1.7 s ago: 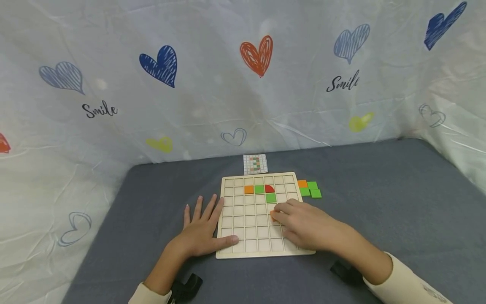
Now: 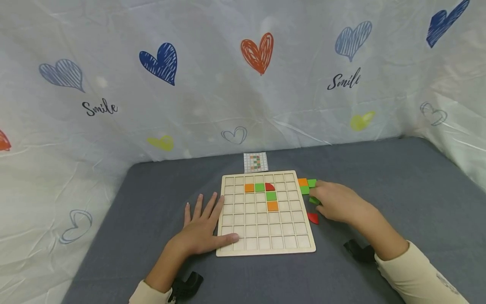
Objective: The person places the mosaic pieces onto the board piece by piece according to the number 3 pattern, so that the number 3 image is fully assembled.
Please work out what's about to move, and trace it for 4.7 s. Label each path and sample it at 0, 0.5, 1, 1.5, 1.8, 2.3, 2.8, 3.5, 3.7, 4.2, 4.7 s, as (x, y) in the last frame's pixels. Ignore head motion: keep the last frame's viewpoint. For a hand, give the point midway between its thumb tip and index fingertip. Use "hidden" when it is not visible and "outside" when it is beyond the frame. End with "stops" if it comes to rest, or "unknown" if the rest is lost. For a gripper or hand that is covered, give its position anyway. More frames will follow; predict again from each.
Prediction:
green square tile: (314, 200) (310, 200) (289, 203) (266, 207) (263, 208) stops
right hand: (314, 207) (311, 204) (290, 204) (270, 208) (268, 208) (264, 210) (265, 211) (272, 225) (270, 225) (278, 209) (308, 198)

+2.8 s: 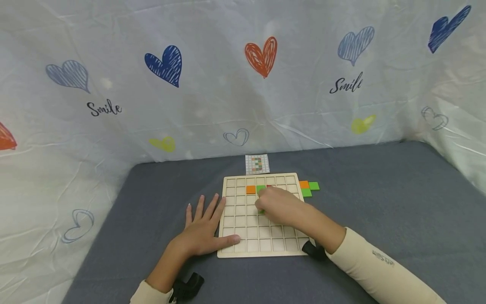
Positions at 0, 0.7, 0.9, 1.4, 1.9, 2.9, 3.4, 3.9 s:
green square tile: (307, 193) (307, 193) (307, 193) (307, 193) (305, 193) (308, 200) (307, 197) (292, 209)
right hand: (266, 213) (274, 226) (272, 227) (280, 210) (309, 200) (316, 200) (305, 200) (292, 212)

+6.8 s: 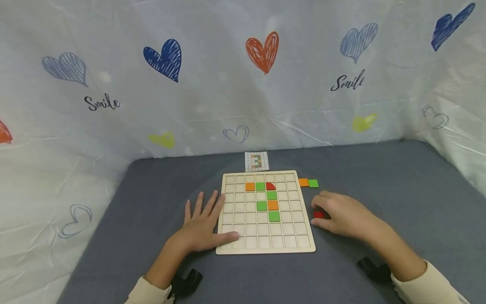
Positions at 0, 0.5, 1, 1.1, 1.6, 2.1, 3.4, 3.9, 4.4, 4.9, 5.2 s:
red quarter-circle tile: (318, 215) (321, 216) (323, 219) (322, 218) (317, 215) (289, 225) (275, 229) stops
right hand: (313, 219) (317, 222) (321, 222) (320, 221) (313, 222) (290, 229) (277, 232) (275, 232) (274, 233) (295, 216) (305, 191)

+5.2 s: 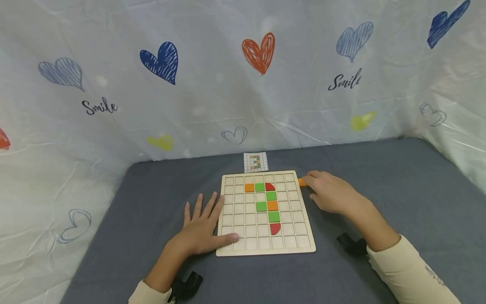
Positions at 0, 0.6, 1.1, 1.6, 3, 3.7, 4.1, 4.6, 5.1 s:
green square tile: (313, 185) (313, 191) (312, 192) (294, 201) (262, 229) stops
orange square tile: (301, 182) (301, 182) (301, 182) (301, 182) (301, 182) (301, 182) (301, 182) (304, 188) (305, 193)
right hand: (304, 191) (307, 192) (308, 192) (292, 203) (271, 235) (269, 242) (276, 228) (299, 194) (305, 198)

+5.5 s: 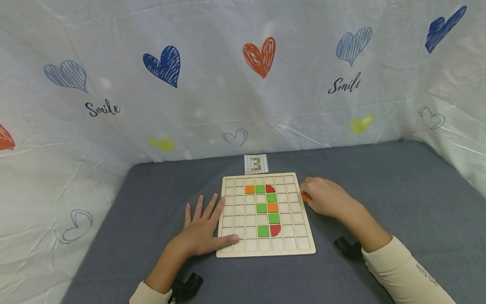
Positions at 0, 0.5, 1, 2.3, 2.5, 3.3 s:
orange square tile: (306, 196) (306, 197) (301, 200) (254, 235) (249, 236) (248, 234)
right hand: (304, 200) (305, 201) (297, 204) (255, 236) (248, 237) (249, 240)

